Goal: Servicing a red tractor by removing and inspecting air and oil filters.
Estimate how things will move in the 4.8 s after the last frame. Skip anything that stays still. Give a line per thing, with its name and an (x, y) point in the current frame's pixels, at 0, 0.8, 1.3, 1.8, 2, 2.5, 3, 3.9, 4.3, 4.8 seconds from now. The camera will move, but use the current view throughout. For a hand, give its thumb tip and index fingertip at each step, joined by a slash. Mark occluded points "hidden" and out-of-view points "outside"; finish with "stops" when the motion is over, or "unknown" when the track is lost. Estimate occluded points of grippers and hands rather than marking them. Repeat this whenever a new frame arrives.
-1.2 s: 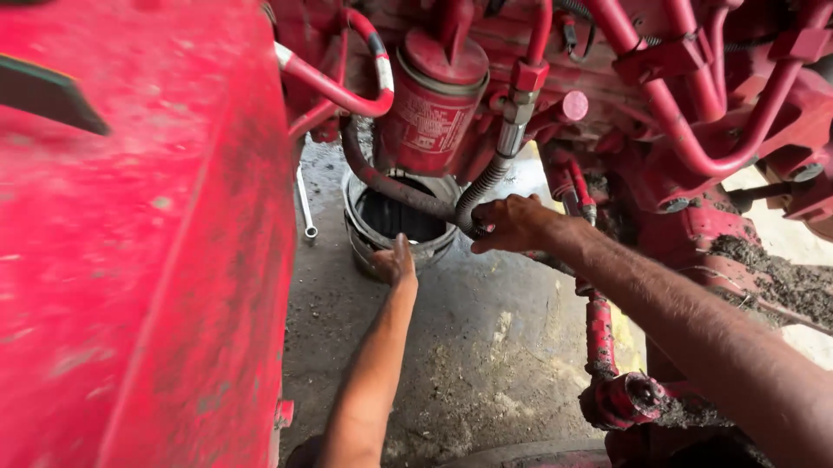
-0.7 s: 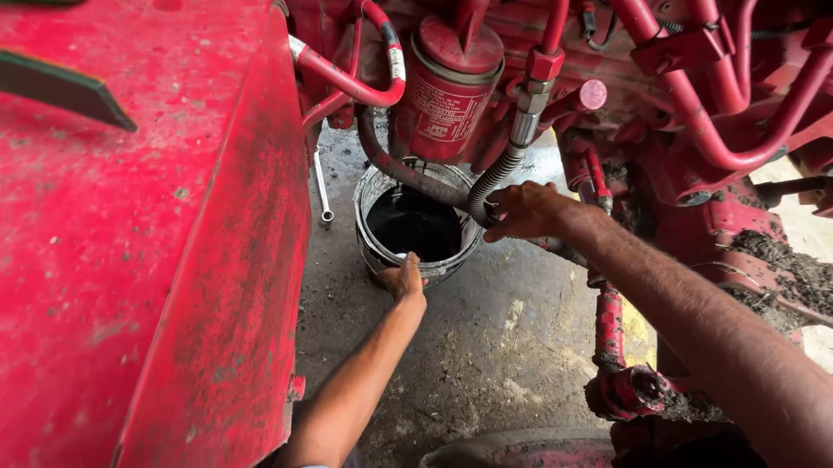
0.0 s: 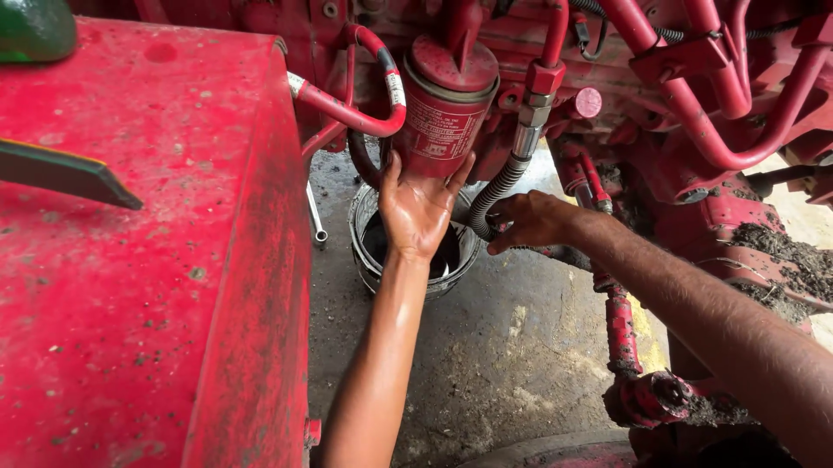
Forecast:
red oil filter canister: (440, 125) (470, 145) (482, 151) (469, 159) (452, 181) (432, 197) (399, 222) (414, 239) stops
left hand: (386, 154)/(418, 119) (411, 170)/(444, 140) (426, 157)/(480, 148) (425, 168)/(460, 145) (410, 183)/(448, 172) (390, 202)/(422, 192) (361, 225)/(376, 216) (431, 241)/(383, 206) (434, 245)/(394, 208) (437, 246)/(398, 207)
right hand: (492, 253)/(489, 216) (530, 178)/(512, 142) (528, 179)/(512, 121) (516, 166)/(513, 109) (504, 164)/(501, 126) (530, 157)/(529, 129) (520, 145)/(509, 126) (508, 165)/(487, 142) (505, 172)/(484, 150) (509, 175)/(485, 152)

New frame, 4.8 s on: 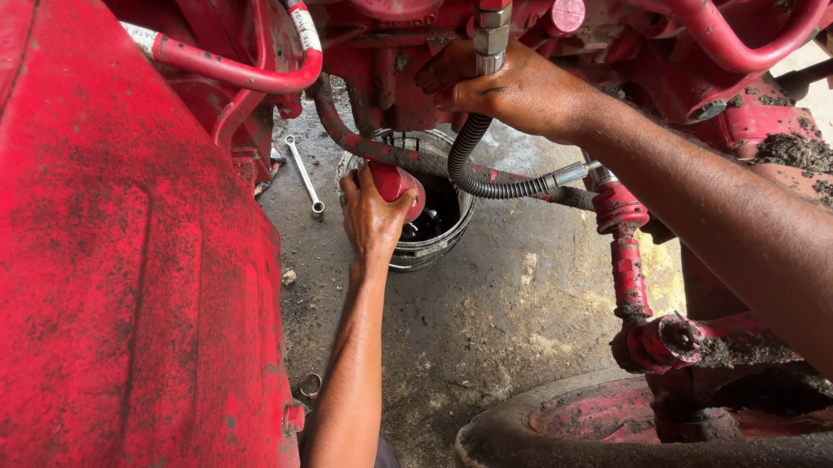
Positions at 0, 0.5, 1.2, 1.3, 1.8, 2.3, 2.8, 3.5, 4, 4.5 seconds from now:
red oil filter canister: (396, 190) (393, 192) (389, 190) (391, 189) (394, 203) (445, 254) (423, 270) (419, 283) stops
left hand: (414, 196)/(365, 160) (414, 198)/(366, 159) (411, 198)/(362, 156) (412, 198)/(361, 158) (373, 197)/(366, 210) (406, 270)/(435, 263) (391, 285)/(421, 275) (420, 280)/(447, 279) (338, 83)/(336, 65) outside/(354, 6)
right hand: (456, 104)/(429, 81) (444, 103)/(425, 82) (443, 96)/(421, 74) (444, 94)/(417, 71) (445, 82)/(422, 64) (437, 71)/(414, 63) (434, 72)/(414, 69) (439, 100)/(406, 87) (399, 131)/(387, 108) (404, 108)/(391, 85)

